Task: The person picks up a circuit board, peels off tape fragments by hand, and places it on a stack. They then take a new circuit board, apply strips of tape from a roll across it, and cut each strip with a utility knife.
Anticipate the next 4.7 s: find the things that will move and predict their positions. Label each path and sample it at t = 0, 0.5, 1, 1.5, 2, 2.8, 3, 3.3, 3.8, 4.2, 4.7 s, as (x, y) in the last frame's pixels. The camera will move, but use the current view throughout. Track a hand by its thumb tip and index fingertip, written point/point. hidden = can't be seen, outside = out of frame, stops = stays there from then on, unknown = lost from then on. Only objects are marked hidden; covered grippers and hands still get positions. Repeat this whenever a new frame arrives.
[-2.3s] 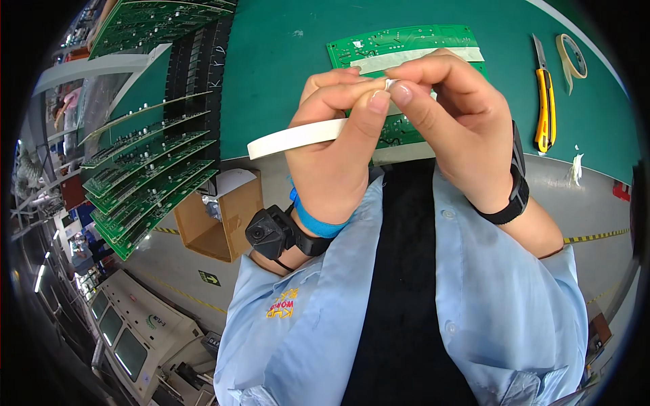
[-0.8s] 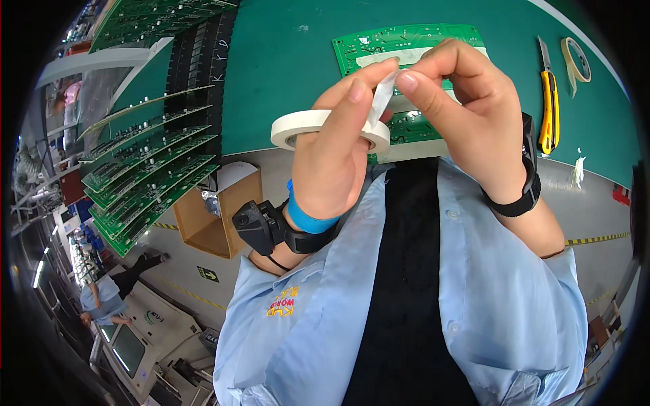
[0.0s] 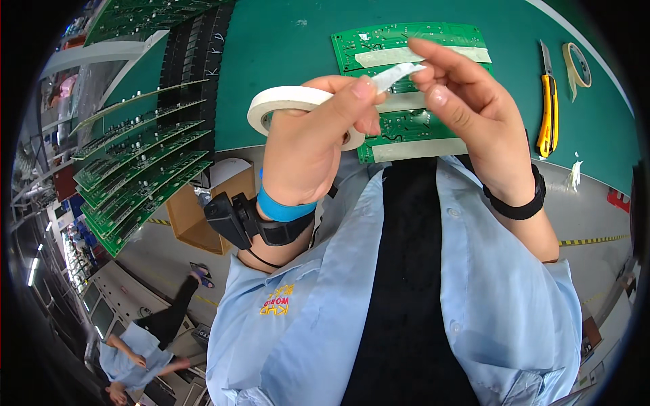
white tape roll: (300, 106) (300, 126) (299, 168) (312, 185) (286, 147) (274, 119) (309, 122) (324, 134) (326, 156) (316, 155) (306, 156)
left hand: (355, 82)/(375, 99) (383, 96)/(383, 104) (390, 122)/(391, 111) (396, 129)/(409, 129) (361, 114)/(363, 104) (333, 95)/(335, 89) (375, 111)/(377, 99) (402, 133)/(410, 108) (395, 143)/(399, 95) (376, 122)/(374, 81) (361, 105)/(356, 105)
right hand: (425, 87)/(406, 65) (405, 94)/(399, 93) (429, 119)/(419, 105) (426, 129)/(444, 135) (478, 106)/(467, 95) (594, 179)/(612, 182) (584, 151)/(590, 134) (425, 132)/(418, 105) (393, 116)/(393, 113) (411, 104)/(413, 105) (422, 93)/(419, 89)

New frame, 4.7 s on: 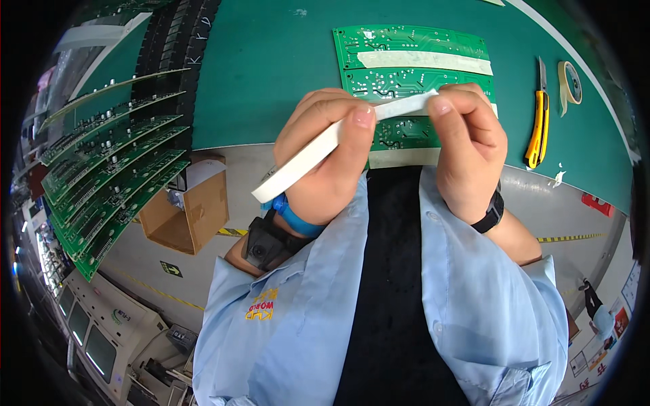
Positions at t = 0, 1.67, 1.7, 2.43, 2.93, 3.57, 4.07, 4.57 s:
white tape roll: (303, 161) (262, 75) (261, 75) (263, 74) (266, 73) (263, 68) (263, 69) hidden
left hand: (369, 109)/(361, 108) (352, 74)/(331, 81) (351, 74)/(330, 81) (355, 71)/(335, 79) (356, 71)/(337, 81) (356, 74)/(335, 75) (357, 78)/(335, 75) unknown
right hand: (432, 102)/(428, 98) (401, 104)/(389, 90) (400, 104)/(388, 90) (409, 93)/(398, 78) (409, 90)/(400, 76) (408, 89)/(397, 74) (408, 89)/(397, 75) (402, 98)/(391, 85)

